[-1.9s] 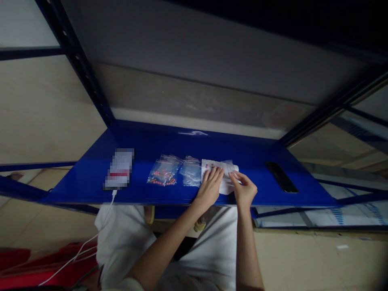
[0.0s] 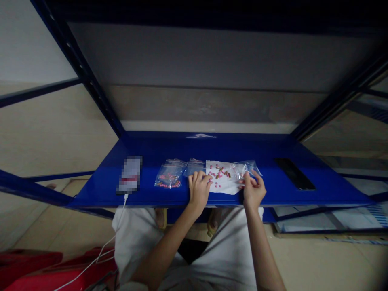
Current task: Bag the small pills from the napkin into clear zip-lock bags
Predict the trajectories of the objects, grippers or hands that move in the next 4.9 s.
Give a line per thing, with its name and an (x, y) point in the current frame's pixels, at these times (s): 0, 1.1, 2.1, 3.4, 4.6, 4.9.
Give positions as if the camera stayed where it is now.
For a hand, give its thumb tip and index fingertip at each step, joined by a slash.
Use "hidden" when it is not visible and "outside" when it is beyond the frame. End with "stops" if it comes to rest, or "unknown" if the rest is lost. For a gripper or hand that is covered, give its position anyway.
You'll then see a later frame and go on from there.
clear zip-lock bag: (246, 171) (247, 174) (247, 173) (247, 174) (204, 197) (197, 199)
left hand: (212, 182)/(213, 180) (206, 184)/(207, 184) (219, 184)/(219, 184) (221, 187)/(222, 185) (201, 190)/(201, 190) (194, 185)/(196, 190)
right hand: (246, 172)/(251, 170) (249, 173)/(257, 171) (250, 173)/(255, 170) (250, 174)/(255, 171) (208, 189)/(205, 189) (201, 187)/(199, 187)

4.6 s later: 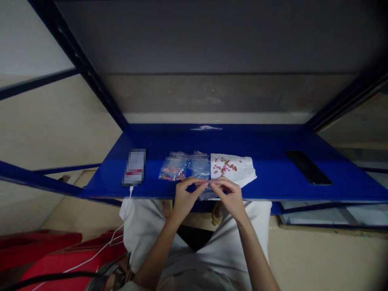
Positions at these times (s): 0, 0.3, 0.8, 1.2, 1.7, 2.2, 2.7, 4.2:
clear zip-lock bag: (209, 192) (202, 193) (203, 191) (202, 190) (203, 193) (203, 195) (204, 172) (199, 167)
clear zip-lock bag: (173, 167) (173, 167) (173, 167) (173, 167) (173, 167) (173, 167) (174, 168) (191, 208)
left hand: (205, 184)/(206, 184) (199, 179)/(201, 184) (199, 180)/(201, 183) (194, 181)/(199, 186) (196, 185)/(198, 193) (199, 185)/(200, 197) (182, 173)/(179, 168) (183, 198)/(186, 197)
right hand: (213, 184)/(210, 183) (205, 181)/(203, 181) (205, 179)/(206, 185) (207, 181)/(208, 188) (206, 183)/(207, 189) (202, 184)/(203, 187) (206, 168)/(212, 156) (196, 202)/(192, 199)

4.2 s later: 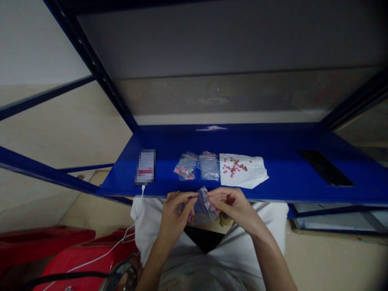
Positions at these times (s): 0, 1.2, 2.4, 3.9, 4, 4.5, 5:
clear zip-lock bag: (202, 207) (204, 196) (206, 188) (253, 168) (254, 168) (254, 167) (254, 163)
left hand: (195, 197)/(198, 195) (205, 199)/(212, 203) (210, 197)/(210, 203) (248, 174)/(243, 159) stops
right hand: (209, 200)/(204, 198) (206, 207)/(213, 197) (215, 195)/(216, 181) (263, 167)/(266, 165) (266, 167)/(266, 165) (266, 167)/(266, 167) (266, 162)/(268, 164)

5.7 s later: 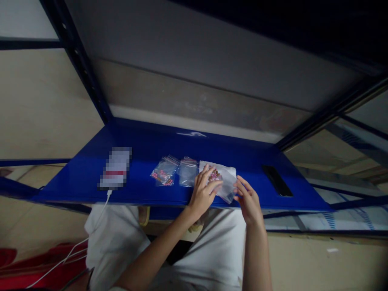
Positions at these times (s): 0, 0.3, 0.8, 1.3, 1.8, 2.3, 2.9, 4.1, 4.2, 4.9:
clear zip-lock bag: (226, 188) (206, 197) (189, 203) (190, 201) (191, 200) (189, 201) (187, 204) (190, 173) stops
clear zip-lock bag: (164, 171) (164, 171) (164, 171) (164, 171) (164, 171) (164, 171) (164, 171) (162, 170) (159, 172) (168, 217)
left hand: (218, 185)/(223, 180) (202, 193)/(203, 190) (188, 185)/(190, 189) (188, 185)/(189, 188) (188, 186)/(188, 196) (190, 187)/(192, 189) (188, 187)/(191, 194) (155, 172)/(161, 168) (148, 173)/(155, 171) (156, 202)/(161, 204)
right hand: (236, 181)/(235, 177) (214, 187)/(209, 183) (195, 189)/(192, 190) (195, 188)/(191, 188) (195, 188)/(191, 193) (196, 186)/(195, 192) (191, 188)/(190, 190) (199, 170)/(200, 166) (199, 175)/(197, 174) (175, 219)/(174, 219)

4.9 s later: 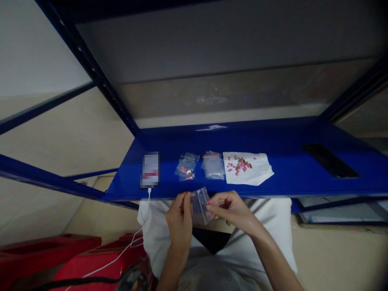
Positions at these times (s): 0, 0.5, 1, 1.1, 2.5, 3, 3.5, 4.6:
clear zip-lock bag: (201, 206) (207, 200) (211, 196) (211, 196) (201, 194) (205, 197) (212, 199) (222, 203)
left hand: (188, 195)/(192, 196) (206, 199)/(205, 210) (206, 201)/(211, 208) (206, 202)/(211, 208) (207, 200)/(211, 206) (207, 200)/(210, 207) (207, 205)/(209, 213) (217, 213)/(216, 226)
right hand: (207, 207)/(206, 209) (210, 207)/(208, 210) (210, 211)/(210, 212) (210, 211)/(211, 212) (214, 201)/(211, 196) (214, 202)/(210, 203) (222, 198)/(219, 201) (236, 198)/(216, 188)

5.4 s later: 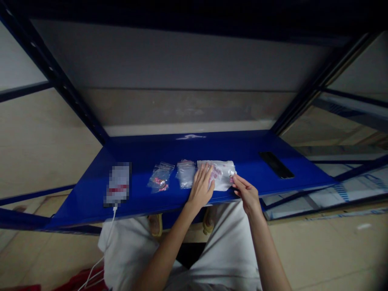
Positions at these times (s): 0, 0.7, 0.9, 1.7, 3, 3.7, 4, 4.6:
clear zip-lock bag: (224, 173) (224, 170) (224, 167) (220, 169) (221, 166) stops
right hand: (233, 177)/(233, 175) (231, 172)/(233, 169) (233, 169)/(235, 166) (225, 172)/(227, 169) (229, 169)/(230, 167) (228, 167)/(228, 166) (223, 169)/(224, 167) (228, 168)/(228, 169)

